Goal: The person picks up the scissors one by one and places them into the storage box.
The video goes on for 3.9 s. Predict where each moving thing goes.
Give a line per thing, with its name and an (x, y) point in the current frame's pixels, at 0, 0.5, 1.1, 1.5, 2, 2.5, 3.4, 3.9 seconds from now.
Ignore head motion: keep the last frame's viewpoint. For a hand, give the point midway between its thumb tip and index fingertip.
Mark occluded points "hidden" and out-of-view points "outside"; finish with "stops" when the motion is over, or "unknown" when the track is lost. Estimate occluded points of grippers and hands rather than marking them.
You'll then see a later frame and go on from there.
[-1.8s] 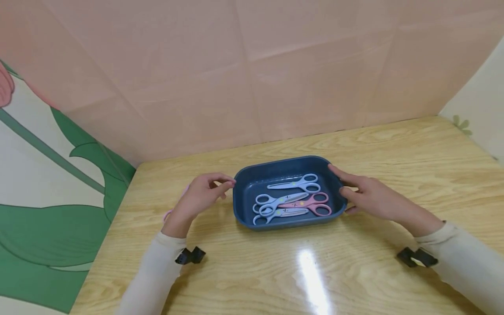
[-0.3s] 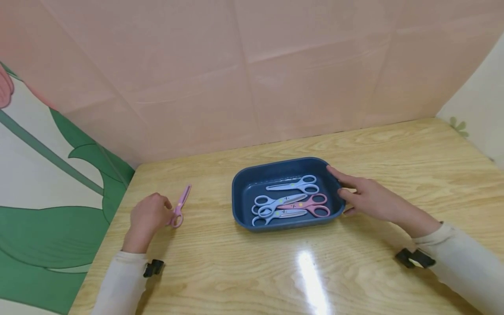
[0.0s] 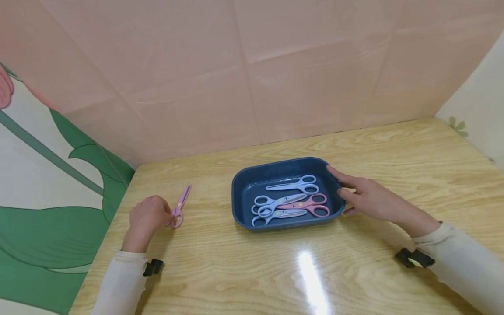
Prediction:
pink scissors: (180, 207) (180, 206) (187, 207) (190, 208) (194, 208) (207, 210) (216, 210) (215, 210)
left hand: (182, 219) (181, 221) (183, 216) (187, 215) (191, 216) (203, 216) (214, 215) (214, 214)

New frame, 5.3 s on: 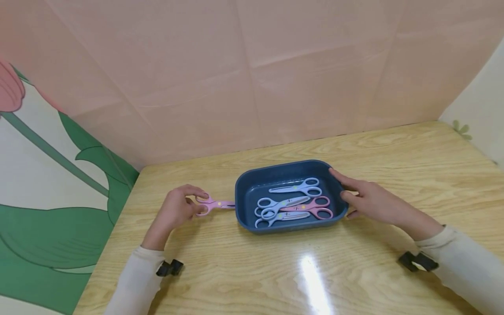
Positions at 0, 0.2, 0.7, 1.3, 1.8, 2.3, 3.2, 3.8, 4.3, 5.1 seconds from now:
pink scissors: (219, 204) (219, 204) (219, 204) (219, 204) (218, 202) (219, 203) (220, 201) (220, 201) (219, 199) (215, 194)

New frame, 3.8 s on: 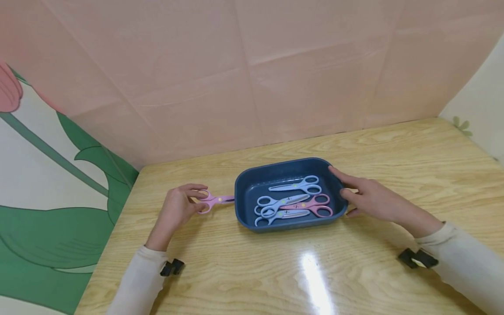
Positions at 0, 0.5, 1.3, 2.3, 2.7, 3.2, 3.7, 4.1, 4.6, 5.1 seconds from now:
pink scissors: (220, 200) (218, 198) (215, 193) (205, 185) (206, 182) (222, 181) (241, 187) (249, 189) (254, 188) (261, 186)
left hand: (218, 201) (217, 200) (213, 195) (202, 188) (203, 186) (219, 184) (238, 188) (247, 190) (253, 188) (259, 186)

